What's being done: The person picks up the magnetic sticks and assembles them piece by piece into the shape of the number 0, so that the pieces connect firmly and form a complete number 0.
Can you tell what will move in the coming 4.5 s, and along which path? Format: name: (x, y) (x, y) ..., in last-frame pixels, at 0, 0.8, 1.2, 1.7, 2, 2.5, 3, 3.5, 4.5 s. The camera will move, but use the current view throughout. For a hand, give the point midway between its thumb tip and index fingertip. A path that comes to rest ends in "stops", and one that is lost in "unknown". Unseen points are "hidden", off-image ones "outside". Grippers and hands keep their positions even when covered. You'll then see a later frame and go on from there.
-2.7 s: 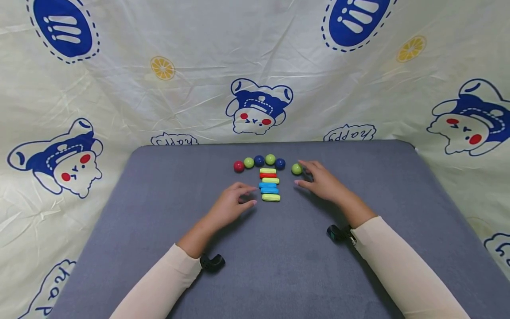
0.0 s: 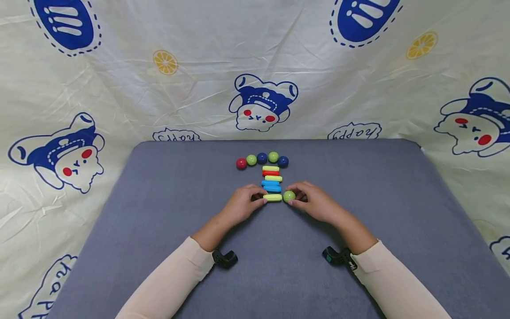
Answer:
red magnetic ball: (241, 164) (241, 164) (241, 164) (241, 164) (241, 164) (241, 163) (241, 163) (241, 164) (242, 180)
left hand: (276, 198) (275, 196) (275, 197) (264, 182) (254, 172) (250, 164) (252, 162) (253, 164) (253, 179)

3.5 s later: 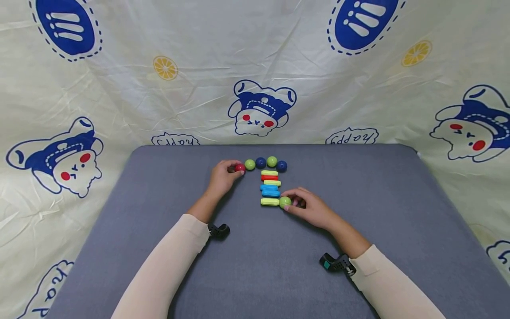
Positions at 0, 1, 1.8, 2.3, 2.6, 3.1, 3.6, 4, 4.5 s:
red magnetic ball: (240, 168) (241, 184) (248, 199) (252, 201) (254, 201) (255, 202) stops
left hand: (251, 168) (252, 183) (257, 198) (262, 201) (264, 200) (264, 200) (264, 194) (272, 192) (276, 192)

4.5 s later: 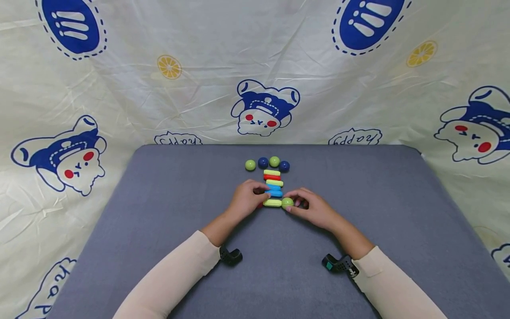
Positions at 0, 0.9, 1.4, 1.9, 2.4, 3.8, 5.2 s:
light blue magnetic stick: (274, 193) (274, 195) (265, 198) (266, 197) (267, 197) (243, 189) (252, 216)
left hand: (278, 192) (277, 194) (269, 191) (271, 193) (273, 195) (253, 186) (263, 202)

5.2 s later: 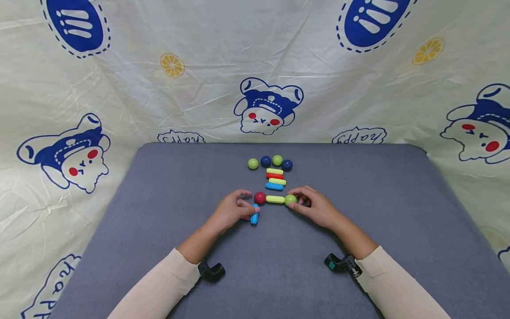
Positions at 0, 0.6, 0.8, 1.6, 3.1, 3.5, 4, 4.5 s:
right hand: (297, 199) (297, 199) (296, 200) (296, 199) (299, 192) (302, 178) (301, 166) (296, 163)

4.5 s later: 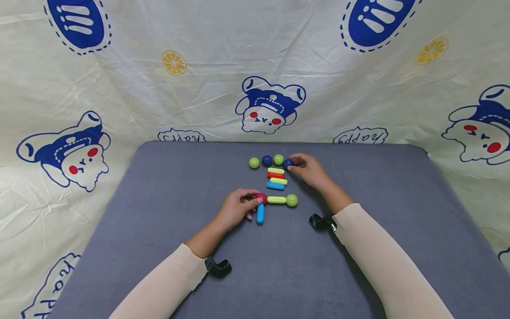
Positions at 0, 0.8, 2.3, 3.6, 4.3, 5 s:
dark blue magnetic ball: (288, 164) (292, 165) (269, 219) (261, 230) stops
right hand: (297, 162) (301, 164) (277, 219) (269, 228) stops

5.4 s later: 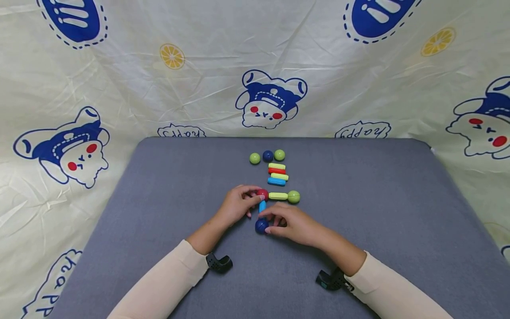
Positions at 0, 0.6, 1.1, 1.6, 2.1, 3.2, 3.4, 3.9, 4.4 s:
light blue magnetic stick: (277, 182) (277, 182) (277, 182) (277, 182) (277, 182) (277, 182) (275, 182) (265, 175) (250, 180)
left hand: (272, 193) (272, 194) (272, 193) (272, 190) (274, 183) (280, 181) (280, 181) (270, 173) (259, 172)
right hand: (271, 222) (286, 197) (294, 191) stops

